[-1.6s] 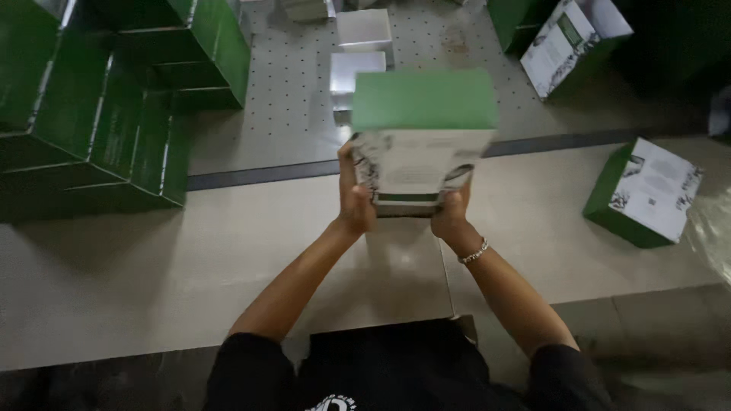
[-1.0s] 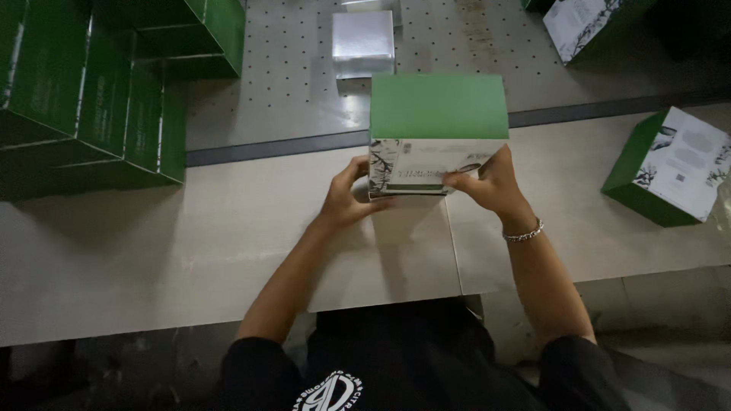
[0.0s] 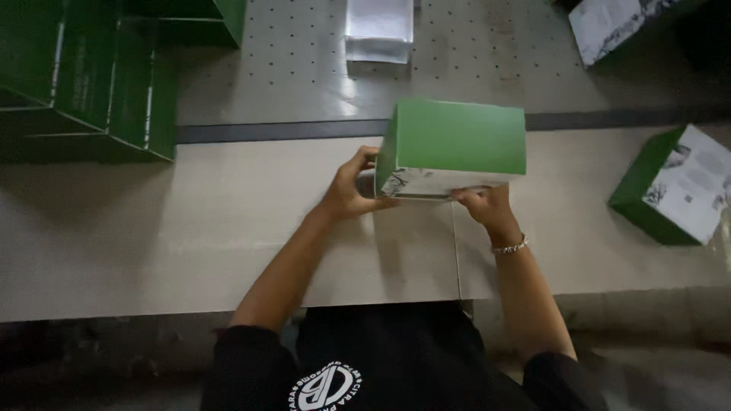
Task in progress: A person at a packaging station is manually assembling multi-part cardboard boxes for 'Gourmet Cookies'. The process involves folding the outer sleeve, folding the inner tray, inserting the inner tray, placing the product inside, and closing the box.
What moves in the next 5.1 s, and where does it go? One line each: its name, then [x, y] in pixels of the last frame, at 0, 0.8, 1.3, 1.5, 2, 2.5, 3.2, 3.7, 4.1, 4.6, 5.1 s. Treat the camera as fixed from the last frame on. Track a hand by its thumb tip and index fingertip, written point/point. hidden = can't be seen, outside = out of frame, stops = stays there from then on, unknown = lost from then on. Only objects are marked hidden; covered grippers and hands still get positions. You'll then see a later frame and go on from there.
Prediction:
green and white cookie box: [451, 148] [456, 145] [452, 145] [450, 142] [456, 130] [458, 131] [461, 133] [457, 132] [449, 128] [454, 131] [456, 129]
left hand: [405, 209]/[394, 162] [406, 215]/[395, 146] [378, 196]/[394, 147] [376, 194]/[394, 149] [414, 186]/[416, 106] [391, 211]/[382, 160] [396, 218]/[380, 156] [397, 213]/[382, 156] stops
right hand: [450, 197]/[459, 181] [469, 191]/[464, 181] [455, 203]/[445, 196] [467, 194]/[460, 196] [464, 156]/[460, 161] [524, 140]/[490, 119] [537, 142]/[492, 116] [520, 142]/[475, 115] [487, 186]/[491, 180] [456, 201]/[430, 198] [445, 208]/[434, 206]

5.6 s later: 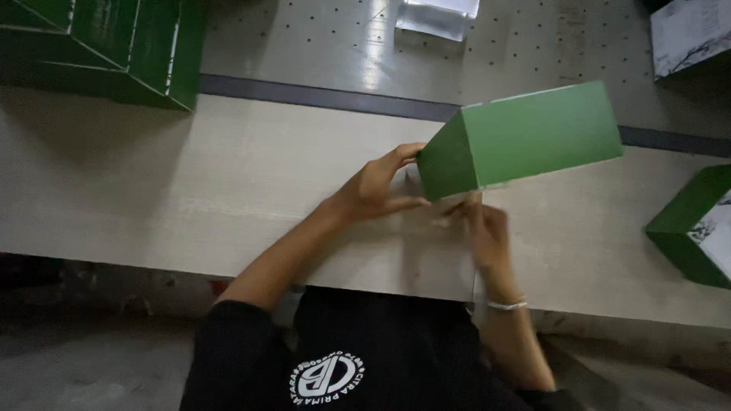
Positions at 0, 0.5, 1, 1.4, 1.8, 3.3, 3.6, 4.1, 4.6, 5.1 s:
green and white cookie box: [516, 139] [518, 142] [516, 150] [528, 140] [532, 145] [540, 127] [536, 139] [505, 155] [498, 153] [498, 153]
left hand: [429, 211]/[432, 150] [467, 209]/[437, 146] [460, 212]/[443, 152] [472, 193]/[500, 140] [470, 170]/[511, 130] [493, 187]/[517, 156] [494, 171]/[515, 160] [457, 172]/[475, 118] [461, 203]/[488, 183] [444, 188]/[475, 181]
right hand: [475, 197]/[461, 221] [599, 184]/[586, 132] [594, 208]/[582, 136] [604, 194]/[571, 125] [587, 200]/[573, 145] [541, 191]/[546, 167] [511, 196]/[516, 175] [546, 256]/[548, 201] [526, 217]/[549, 173] [474, 223]/[494, 188]

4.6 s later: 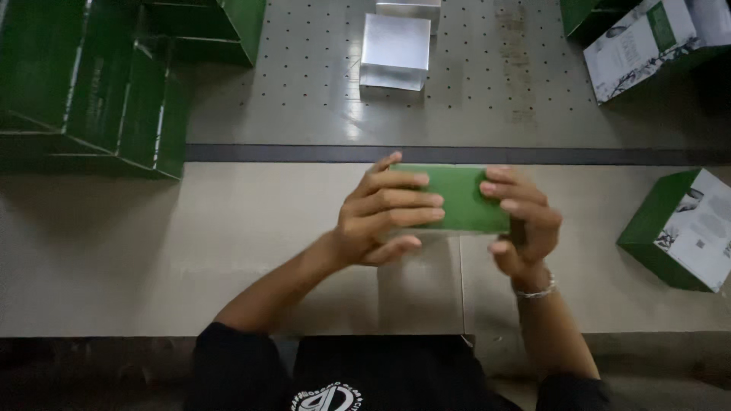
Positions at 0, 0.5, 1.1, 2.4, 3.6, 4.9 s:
green and white cookie box: [449, 200] [450, 199] [487, 201] [446, 203] [451, 207] [441, 199]
left hand: [421, 250]/[442, 228] [405, 236]/[433, 226] [509, 217]/[509, 163] [367, 166]/[404, 123] [352, 191]/[394, 136] [368, 221]/[412, 131]
right hand: [486, 253]/[500, 211] [441, 263]/[452, 230] [545, 192]/[548, 152] [491, 180]/[477, 142] [577, 196]/[515, 146] [571, 253]/[530, 144]

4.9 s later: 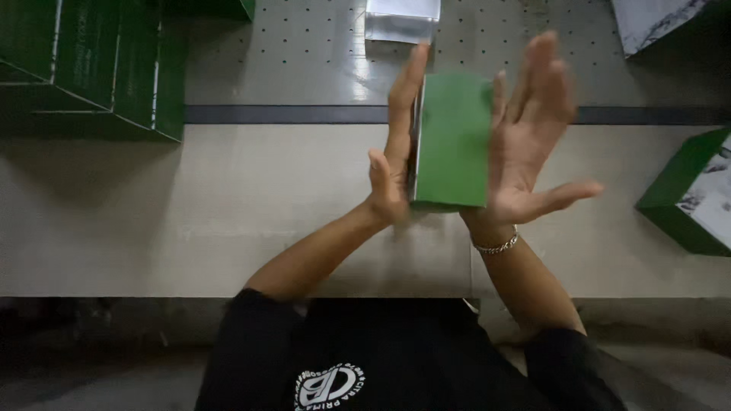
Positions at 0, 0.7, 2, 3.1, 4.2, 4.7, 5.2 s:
green and white cookie box: [452, 143] [449, 145] [450, 139] [446, 140] [457, 131] [697, 30] [493, 116]
tape-wrapped brown block: hidden hidden hidden hidden hidden [394, 177] [266, 143]
left hand: [374, 166]/[422, 67] [377, 147]/[389, 90] [388, 108]/[411, 58] [390, 93]/[410, 61] [416, 206]/[402, 142] [387, 216]/[372, 174] [306, 199]/[256, 166]
right hand: [594, 199]/[554, 77] [533, 128]/[504, 83] [509, 103]/[471, 73] [489, 116]/[477, 90] [456, 188]/[478, 135] [685, 141]/outside [560, 106]/[512, 96]

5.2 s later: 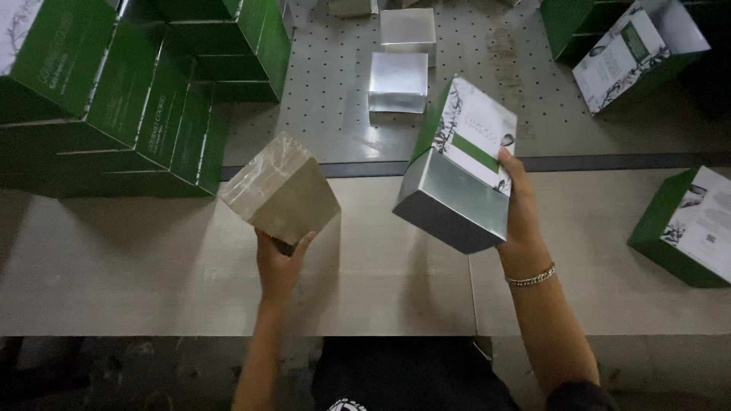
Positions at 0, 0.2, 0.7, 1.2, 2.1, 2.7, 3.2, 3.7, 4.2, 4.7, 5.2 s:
green and white cookie box: [459, 162] [471, 178] [452, 197] [465, 195] [421, 182] [426, 204] [464, 190] [461, 122] [407, 114] [350, 105] outside
tape-wrapped brown block: [281, 194] [283, 194] [279, 194] [279, 194] [279, 194] [279, 194] [279, 194] [344, 204] [423, 213] stops
left hand: [313, 239]/[272, 212] [318, 243]/[261, 224] [424, 224]/[411, 163] [444, 225]/[411, 157] [401, 243]/[392, 175] [401, 210]/[387, 164] [276, 268]/[262, 278] [307, 213]/[339, 191] [364, 223]/[349, 175] [391, 192]/[336, 137] [267, 79]/[188, 35]
right hand: [508, 152]/[474, 148] [512, 149]/[469, 148] [472, 226]/[457, 207] [511, 201]/[481, 191] [421, 264]/[420, 233] [456, 221]/[471, 193] [505, 206]/[488, 185] [517, 147]/[487, 122] [438, 133]/[454, 104] [420, 131]/[397, 110] [442, 161]/[406, 162]

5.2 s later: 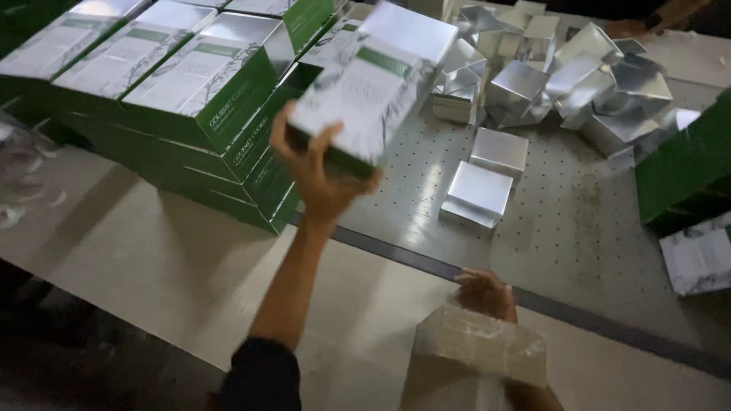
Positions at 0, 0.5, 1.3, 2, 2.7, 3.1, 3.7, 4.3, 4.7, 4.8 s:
green and white cookie box: [368, 89] [348, 26] [357, 36] [352, 27] [359, 31] [359, 31] hidden hidden hidden hidden
tape-wrapped brown block: [477, 360] [477, 360] [477, 360] [477, 360] [477, 360] [485, 354] [451, 291] [450, 282] stops
silver cardboard inner sleeve: [476, 194] [476, 194] [476, 194] [476, 194] [476, 194] [476, 194] [510, 235] [514, 395] [493, 391] [497, 392]
left hand: [388, 183]/[344, 134] [380, 57]/[341, 21] [355, 51]/[355, 28] [360, 52]/[358, 28] [418, 169]/[425, 122] [444, 374]/[453, 308] [434, 338]/[416, 292] outside/[467, 362] [454, 406]/[455, 349] [456, 410]/[457, 352]
right hand: [505, 292]/[468, 277] [492, 291]/[461, 285] [478, 291]/[460, 283] [477, 287]/[461, 281] [477, 288]/[462, 281] [509, 265]/[499, 268] [544, 261]/[539, 247] [554, 382]/[541, 382] outside/[535, 364] outside/[541, 364]

